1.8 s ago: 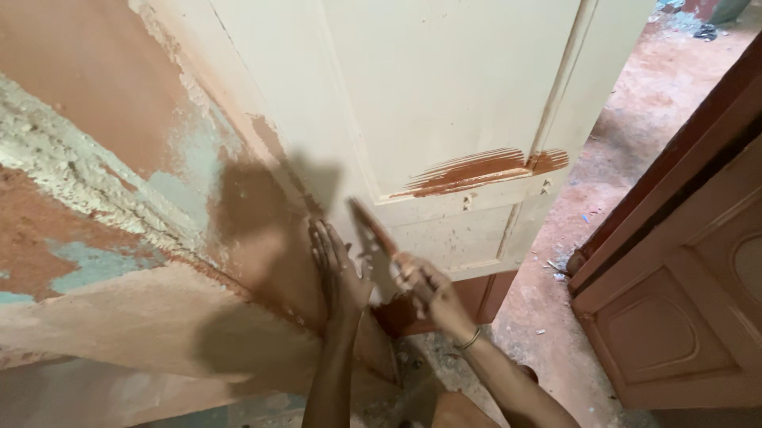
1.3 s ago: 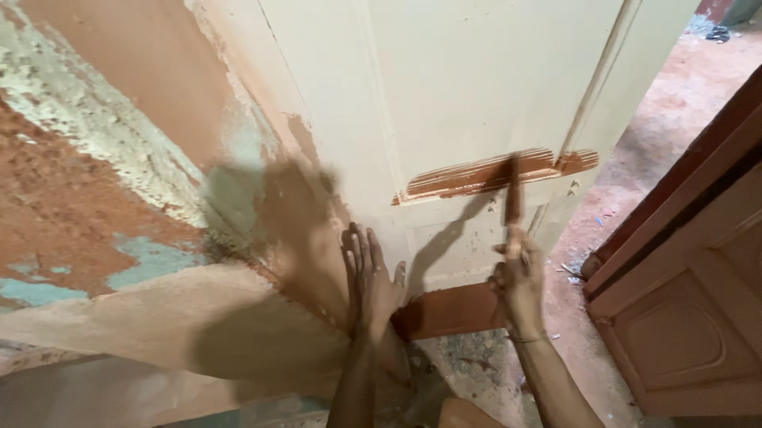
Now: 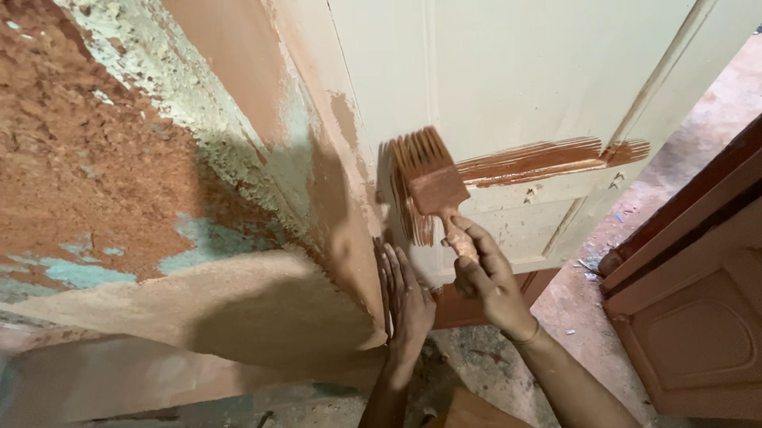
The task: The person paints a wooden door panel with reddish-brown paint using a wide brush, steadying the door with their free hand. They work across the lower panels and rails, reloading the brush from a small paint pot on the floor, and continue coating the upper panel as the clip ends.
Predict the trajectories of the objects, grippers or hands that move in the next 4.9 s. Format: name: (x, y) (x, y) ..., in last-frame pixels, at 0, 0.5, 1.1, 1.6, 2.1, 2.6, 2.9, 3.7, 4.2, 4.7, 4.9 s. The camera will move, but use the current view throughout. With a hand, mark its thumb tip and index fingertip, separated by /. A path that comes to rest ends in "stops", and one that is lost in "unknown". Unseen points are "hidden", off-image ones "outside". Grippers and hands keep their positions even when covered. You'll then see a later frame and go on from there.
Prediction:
wide paintbrush with wooden handle: (443, 200) (429, 258) (432, 293) (438, 197) (456, 224) (476, 288) (489, 209) (492, 201) (495, 254) (443, 295) (479, 245)
left hand: (423, 289)/(392, 249) (421, 292)/(391, 249) (429, 289)/(391, 251) (418, 284)/(389, 247) (427, 274)/(402, 236) (444, 263)/(417, 228) (439, 267)/(415, 227) (426, 267)/(402, 229) (423, 269)/(398, 235) (436, 266)/(402, 227) (427, 265)/(399, 230)
right hand: (460, 253)/(452, 217) (444, 281)/(434, 255) (431, 284)/(418, 274) (464, 245)/(458, 216) (481, 261)/(472, 241) (471, 275)/(460, 265) (514, 244)/(500, 217) (514, 238)/(502, 206) (503, 289)/(496, 269) (441, 285)/(432, 272) (486, 278)/(484, 260)

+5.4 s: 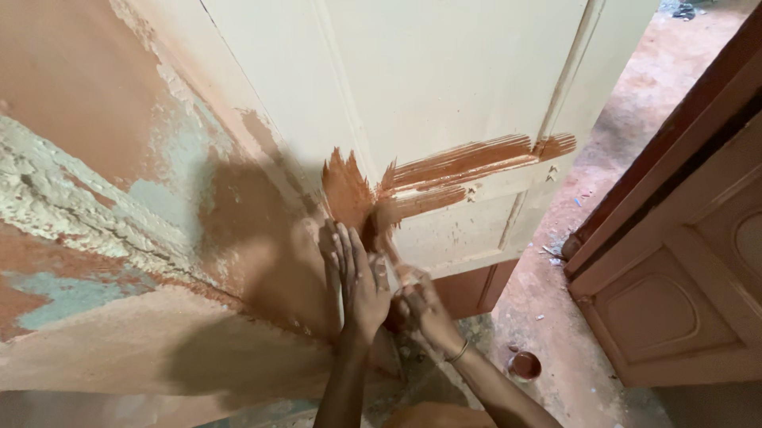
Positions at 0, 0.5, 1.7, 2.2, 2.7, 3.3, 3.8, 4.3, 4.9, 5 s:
wide paintbrush with wooden handle: (392, 252) (473, 229) (389, 276) (493, 213) (456, 230) (398, 263) (502, 248) (403, 273) (473, 238) (432, 254)
right hand: (404, 276)/(399, 255) (472, 268)/(473, 249) (408, 292)/(401, 269) (491, 247)/(480, 239) (469, 265)/(468, 242) (407, 302)/(404, 264) (494, 278)/(502, 253) (421, 296)/(408, 280) (477, 264)/(478, 246) (442, 283)/(437, 263)

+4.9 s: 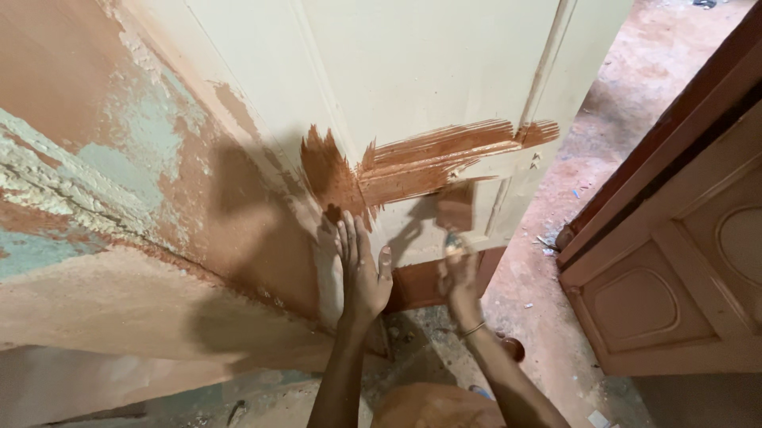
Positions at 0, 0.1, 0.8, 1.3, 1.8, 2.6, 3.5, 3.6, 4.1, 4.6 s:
wide paintbrush with wooden handle: (454, 222) (412, 237) (471, 225) (474, 228) (396, 251) (439, 241) (421, 252) (463, 227) (425, 241) (545, 213)
right hand: (455, 248)/(459, 230) (420, 265)/(418, 245) (468, 238)/(476, 219) (472, 247)/(479, 229) (405, 271)/(400, 249) (450, 264)/(453, 235) (435, 270)/(427, 253) (473, 257)/(473, 238) (441, 269)/(437, 247) (526, 234)/(535, 225)

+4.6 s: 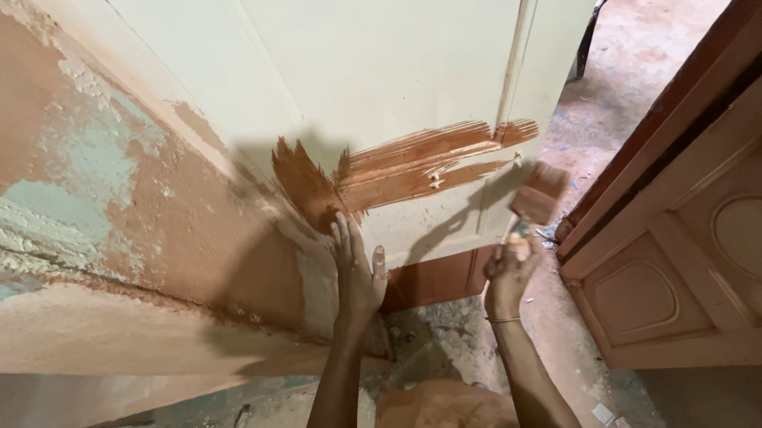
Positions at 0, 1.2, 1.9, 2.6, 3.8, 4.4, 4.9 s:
wide paintbrush with wooden handle: (530, 212) (459, 215) (428, 239) (471, 205) (439, 260) (438, 228) (469, 203)
left hand: (378, 249)/(348, 216) (372, 246)/(344, 214) (381, 245)/(352, 214) (401, 242)/(373, 209) (386, 248)/(357, 217) (369, 251)/(341, 221) (372, 254)/(344, 223)
right hand: (511, 235)/(521, 224) (469, 253)/(477, 228) (453, 287)/(447, 251) (495, 251)/(491, 226) (443, 271)/(443, 246) (440, 265)/(445, 243) (456, 255)/(474, 228)

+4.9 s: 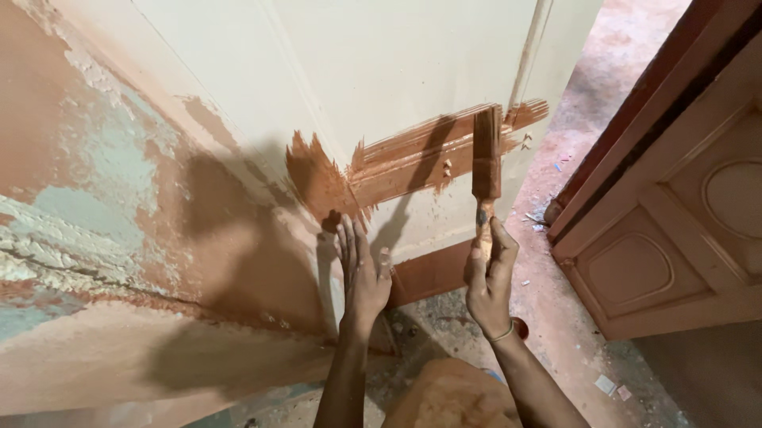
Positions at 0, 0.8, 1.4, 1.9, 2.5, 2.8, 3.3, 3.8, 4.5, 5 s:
wide paintbrush with wooden handle: (486, 187) (407, 192) (380, 200) (381, 268) (358, 244) (366, 244) (382, 258) (440, 169) (515, 189) (514, 220)
left hand: (386, 248)/(354, 219) (360, 250)/(362, 239) (346, 255)/(352, 250) (360, 261)/(362, 255) (361, 252)/(327, 230) (357, 254)/(316, 230) (367, 250)/(327, 225) (389, 241)/(353, 213) (432, 229)/(400, 196) (475, 212)/(440, 173)
right hand: (477, 241)/(492, 212) (422, 250)/(417, 222) (405, 247)/(392, 232) (381, 274)/(367, 266) (374, 263)/(356, 250) (377, 261)/(362, 250) (381, 264)/(373, 262) (454, 221)/(445, 205) (514, 207)/(518, 188) (510, 219)/(512, 210)

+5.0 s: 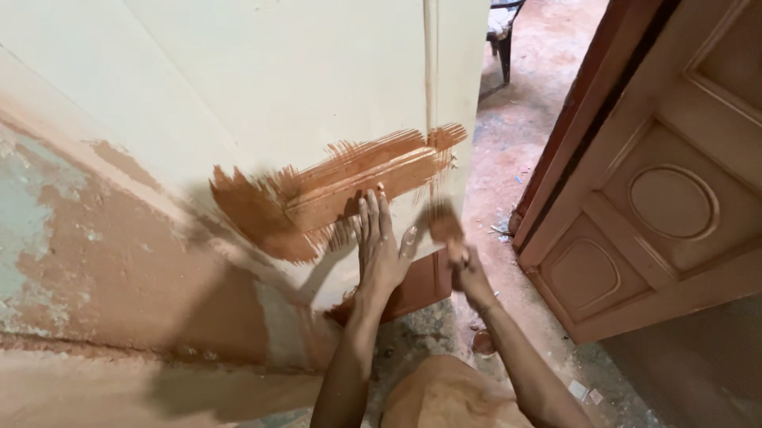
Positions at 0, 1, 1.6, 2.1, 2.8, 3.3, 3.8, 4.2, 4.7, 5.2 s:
wide paintbrush with wooden handle: (450, 235) (464, 213) (455, 228) (451, 235) (442, 219) (443, 170) (459, 233) (324, 284) (435, 233) (421, 231)
left hand: (412, 230)/(377, 195) (412, 234)/(380, 194) (409, 230)/(375, 195) (408, 230)/(375, 198) (391, 236)/(357, 206) (378, 244)/(343, 215) (340, 255)/(301, 231) (317, 268)/(276, 245) (327, 269)/(289, 245) (322, 270)/(284, 246)
right hand: (444, 234)/(449, 226) (472, 243)/(459, 205) (471, 254)/(453, 219) (469, 262)/(450, 231) (464, 252)/(446, 226) (455, 218)/(457, 194) (452, 242)/(458, 228) (331, 290)/(323, 268) (425, 243)/(441, 232) (418, 247)/(429, 230)

